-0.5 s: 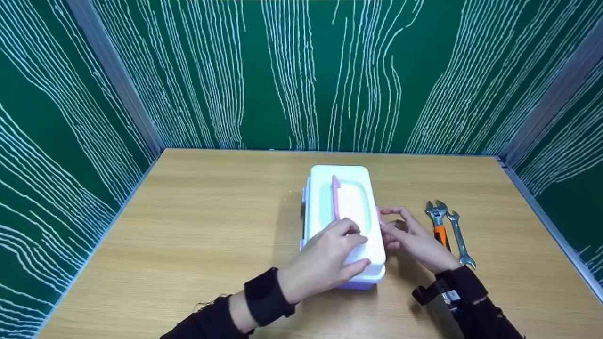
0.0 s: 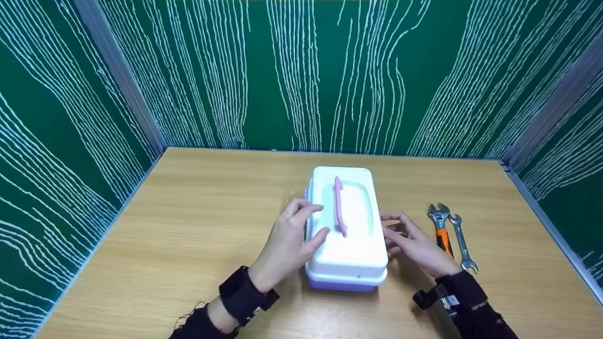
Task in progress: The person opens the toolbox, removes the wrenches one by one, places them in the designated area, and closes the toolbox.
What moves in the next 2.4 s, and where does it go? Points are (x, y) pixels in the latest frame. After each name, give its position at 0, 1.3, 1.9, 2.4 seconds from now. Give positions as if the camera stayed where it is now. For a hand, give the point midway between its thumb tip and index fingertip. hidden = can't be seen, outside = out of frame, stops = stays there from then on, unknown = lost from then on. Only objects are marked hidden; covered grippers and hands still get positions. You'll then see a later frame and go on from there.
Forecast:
left hand: (339, 217) (324, 218) (334, 200) (361, 207)
right hand: (392, 222) (380, 222) (380, 222) (385, 223)

